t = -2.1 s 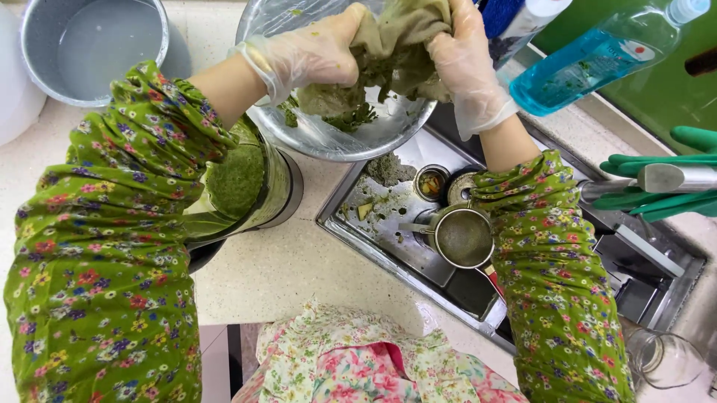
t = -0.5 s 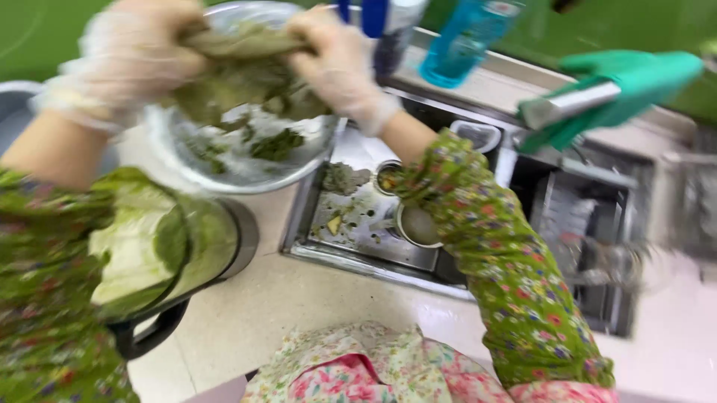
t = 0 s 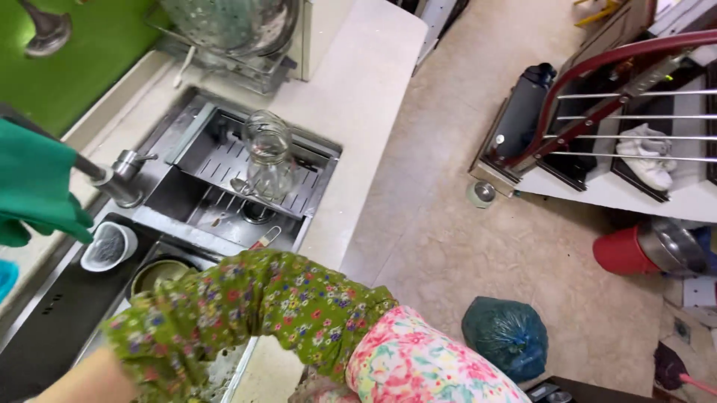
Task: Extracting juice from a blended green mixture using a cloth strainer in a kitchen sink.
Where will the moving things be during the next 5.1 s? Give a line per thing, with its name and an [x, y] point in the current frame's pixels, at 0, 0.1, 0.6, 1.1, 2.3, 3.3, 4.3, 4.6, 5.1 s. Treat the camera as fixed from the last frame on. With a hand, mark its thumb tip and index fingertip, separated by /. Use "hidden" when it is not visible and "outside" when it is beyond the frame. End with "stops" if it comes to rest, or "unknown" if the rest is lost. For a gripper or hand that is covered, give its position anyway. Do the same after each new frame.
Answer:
green-stained straining cloth: outside outside [187, 358] [205, 286] [200, 280] [209, 284] stops
blender jar with black handle: outside outside outside outside outside [119, 341] [115, 342] [121, 342] outside
metal sieve with red handle: [187, 299] [187, 299] [187, 299] [187, 299] [187, 299] [183, 290] [180, 291] [183, 291] [171, 302]

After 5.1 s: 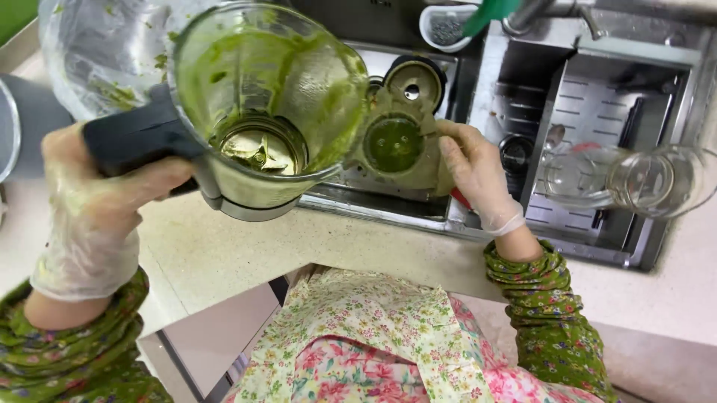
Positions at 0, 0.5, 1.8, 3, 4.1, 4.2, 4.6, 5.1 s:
green-stained straining cloth: [398, 148] [398, 148] [390, 144] [396, 157] [407, 158] [418, 155] [429, 140] [432, 139]
blender jar with black handle: [264, 118] [35, 193] [86, 206] stops
left hand: [193, 173]/[180, 138] [9, 268]/[25, 268] [351, 109]/[363, 109] [358, 165]/[366, 151] [393, 180]/[403, 133] [376, 151]/[384, 104] [397, 173]/[395, 107] [408, 166]/[404, 125]
right hand: [442, 142]/[441, 125] [438, 69]/[422, 74] [396, 141]/[396, 128] [395, 188]/[396, 154] [381, 154]/[377, 124] [397, 153]/[388, 119] [417, 111]/[408, 118] [407, 116]/[400, 126]

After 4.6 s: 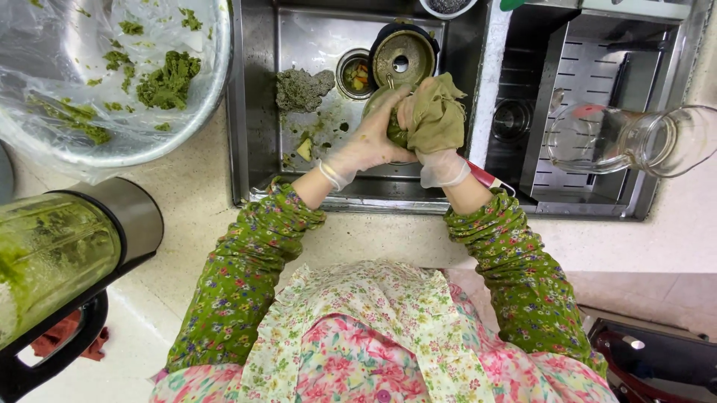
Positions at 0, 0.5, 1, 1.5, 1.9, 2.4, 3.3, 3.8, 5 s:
green-stained straining cloth: [431, 115] [431, 113] [442, 111] [426, 116] [423, 116] [432, 120] [418, 120] [422, 119] [425, 118]
left hand: [416, 161]/[404, 87] [420, 149]/[409, 104] [419, 146]/[405, 98] [418, 153]/[422, 107] [421, 146]/[415, 119] [406, 138]/[395, 110] [421, 143]/[405, 113] [401, 131]/[402, 110] [413, 138]/[415, 108]
right hand: [430, 90]/[419, 97] [414, 94]/[407, 107] [435, 80]/[418, 99] [404, 99]/[387, 107] [406, 98]/[404, 97] [422, 90]/[409, 105] [390, 99]/[388, 109] [418, 84]/[407, 66] [418, 79]/[406, 83]

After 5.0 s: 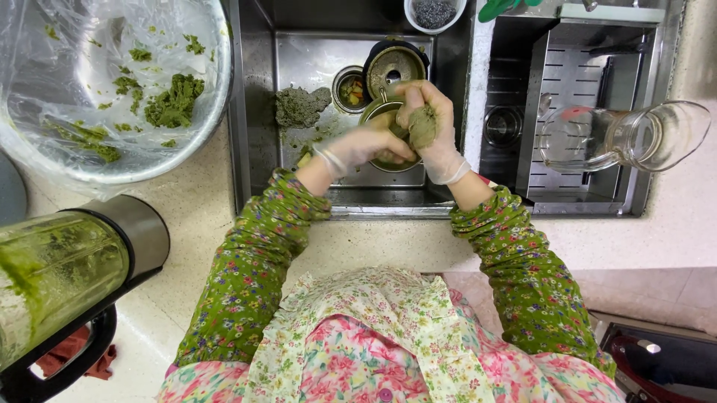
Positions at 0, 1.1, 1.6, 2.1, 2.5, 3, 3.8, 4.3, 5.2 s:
green-stained straining cloth: [418, 127] [414, 120] [428, 116] [412, 138] [407, 132] [413, 134] [409, 115] [408, 141] [416, 37]
left hand: [408, 146]/[409, 118] [416, 131]/[411, 124] [426, 155]/[421, 149] [422, 158]/[418, 145] [418, 138]/[404, 134] [432, 165]/[411, 160] [428, 165]/[410, 159] [428, 158]/[424, 147] [366, 139]/[364, 101]
right hand: [408, 90]/[397, 95] [407, 88]/[402, 90] [419, 134]/[420, 67] [399, 87]/[385, 109] [419, 81]/[406, 96] [398, 96]/[390, 106] [406, 94]/[392, 59] [406, 82]/[397, 106] [429, 4]/[423, 6]

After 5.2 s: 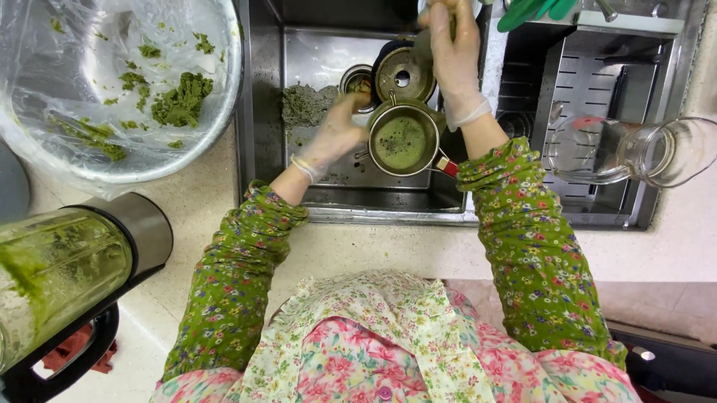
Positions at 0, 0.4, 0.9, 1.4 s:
green-stained straining cloth: [426, 40] [346, 48] stops
metal sieve with red handle: [402, 141] [396, 139] [430, 90] [441, 87]
clear plastic measuring jug: [408, 132] [403, 136] [388, 126] [355, 134]
left hand: [372, 144]/[371, 105] [374, 169]/[366, 163] [365, 163]/[364, 164] [344, 189]/[340, 175]
right hand: [442, 10]/[435, 12] [429, 183]/[442, 137] [459, 152]/[473, 116] [472, 127]/[482, 89]

